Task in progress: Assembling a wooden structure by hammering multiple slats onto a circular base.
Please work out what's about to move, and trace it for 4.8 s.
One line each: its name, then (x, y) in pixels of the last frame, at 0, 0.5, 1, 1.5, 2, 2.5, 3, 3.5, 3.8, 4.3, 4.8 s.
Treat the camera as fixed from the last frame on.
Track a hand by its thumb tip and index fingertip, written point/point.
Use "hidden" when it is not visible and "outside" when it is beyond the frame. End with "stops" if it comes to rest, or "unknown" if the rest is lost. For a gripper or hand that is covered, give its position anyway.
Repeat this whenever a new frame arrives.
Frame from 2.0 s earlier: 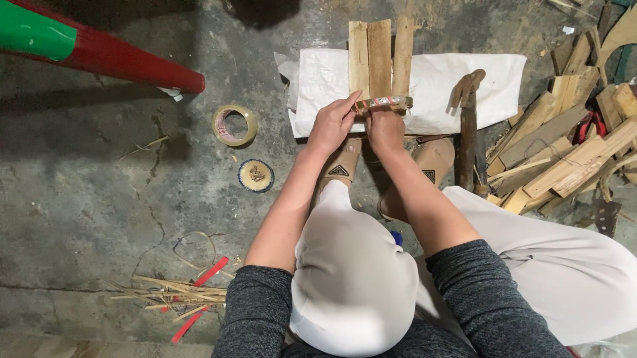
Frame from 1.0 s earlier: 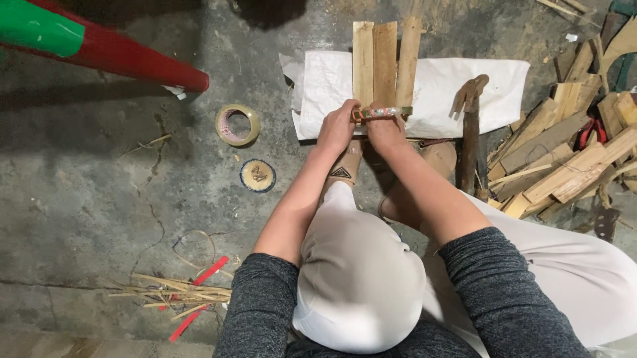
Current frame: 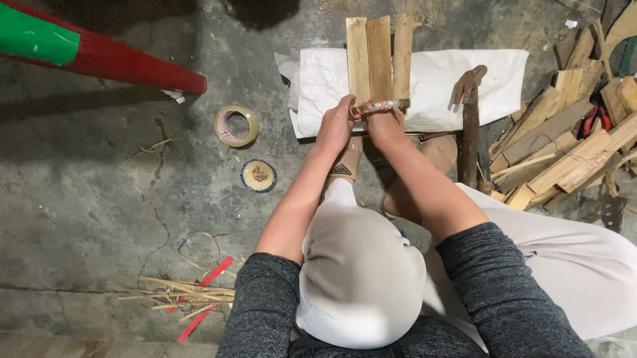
claw hammer with wooden handle: (470, 127) (470, 127) (470, 127) (468, 133) (489, 134) (452, 171) (429, 152) (435, 159) (431, 151) (434, 148) (435, 145)
left hand: (350, 122)/(353, 100) (348, 123)/(351, 99) (347, 121)/(350, 101) (347, 121)/(348, 103) (349, 121)/(351, 102) (346, 121)/(350, 100) (346, 124)/(350, 100) (346, 124)/(349, 105) (346, 126)/(349, 106) (346, 124)/(348, 110) (344, 127)/(346, 118)
right hand: (365, 111)/(365, 112) (364, 114)/(364, 114) (481, 150)/(478, 140) (454, 143)/(473, 136) (476, 150)/(488, 146) (452, 189)/(464, 178) (425, 157)/(428, 142) (428, 163)/(434, 149) (429, 148)/(431, 147) stops

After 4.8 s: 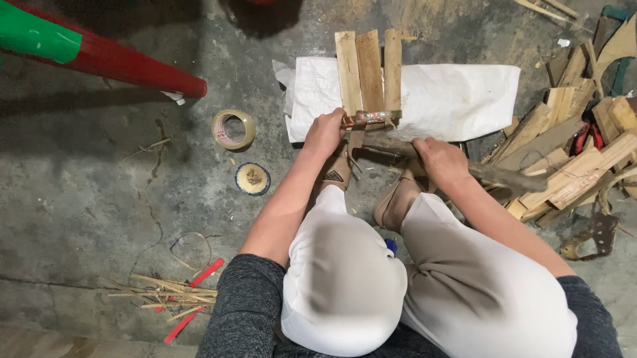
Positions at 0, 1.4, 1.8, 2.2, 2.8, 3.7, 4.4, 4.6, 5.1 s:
claw hammer with wooden handle: (428, 153) (449, 131) (450, 133) (445, 141) (436, 151) (430, 155) (437, 150) (437, 149) (440, 161)
right hand: (425, 152)/(423, 150) (437, 125)/(430, 126) (435, 125)/(429, 128) (436, 132)/(432, 134) (427, 141)/(421, 140) (422, 149)/(420, 149) (427, 139)/(424, 137) (425, 142)/(421, 141) (434, 158)/(432, 155)

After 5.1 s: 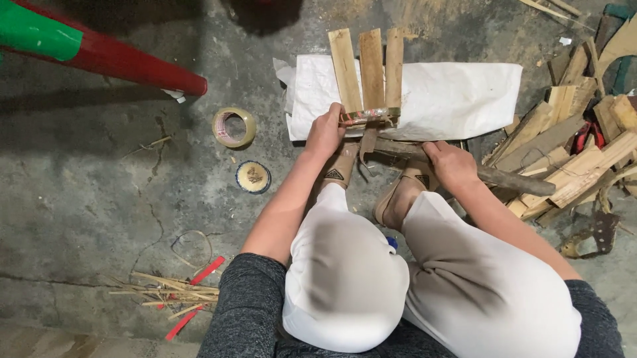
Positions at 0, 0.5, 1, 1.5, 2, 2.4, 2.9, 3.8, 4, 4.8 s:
claw hammer with wooden handle: (440, 159) (441, 160) (440, 159) (441, 161) (441, 158) (433, 149) (437, 146) (440, 153) (435, 154) (440, 156)
left hand: (341, 129)/(342, 117) (330, 100)/(326, 82) (345, 95)/(341, 73) (341, 129)/(345, 101) (339, 123)/(348, 111) (339, 124)/(348, 113) (336, 126)/(345, 115) (337, 128)/(345, 119) (334, 128)/(344, 119) (339, 120)/(348, 115)
right hand: (434, 156)/(432, 152) (434, 155)/(432, 154) (435, 156)/(431, 153) (434, 158)/(430, 154) (433, 154)/(429, 151) (421, 141)/(418, 141) (419, 139)/(416, 139) (426, 145)/(426, 146) (420, 146)/(419, 147) (433, 149)/(427, 144)

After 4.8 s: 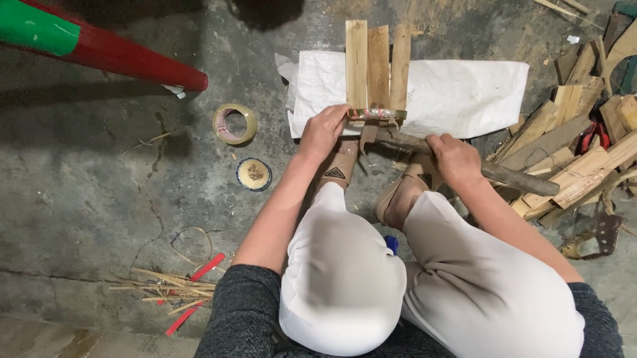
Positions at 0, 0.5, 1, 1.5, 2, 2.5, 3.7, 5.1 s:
claw hammer with wooden handle: (446, 156) (450, 156) (440, 157) (438, 159) (434, 159) (434, 162) (474, 150) (488, 85)
left hand: (344, 118)/(353, 113) (342, 114)/(352, 100) (341, 117)/(349, 109) (332, 112)/(342, 94) (350, 85)/(341, 53) (360, 88)/(351, 58) (364, 106)/(372, 96) (352, 111)/(369, 98)
right hand: (439, 148)/(433, 143) (445, 148)/(440, 142) (432, 149)/(427, 146) (424, 162)/(426, 147) (421, 165)/(425, 156) (420, 168)/(422, 158) (455, 163)/(473, 160) (427, 91)/(428, 95)

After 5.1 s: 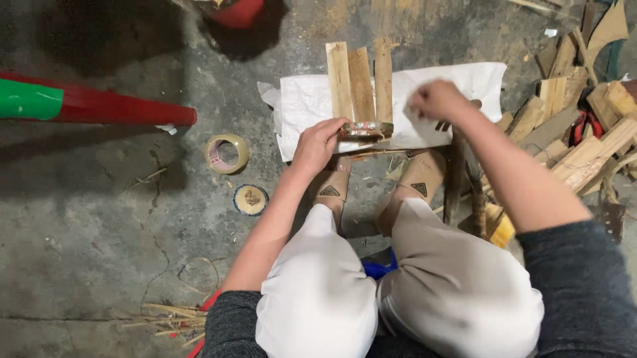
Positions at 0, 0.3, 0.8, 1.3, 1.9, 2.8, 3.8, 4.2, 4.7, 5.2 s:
right hand: (409, 106)/(410, 109) (345, 44)/(337, 19) (339, 54)/(332, 52) (345, 50)/(329, 53) (354, 43)/(338, 29) (384, 75)/(381, 46) (444, 159)/(449, 154) (396, 119)/(397, 116) (396, 117)/(395, 111) (430, 144)/(438, 130)

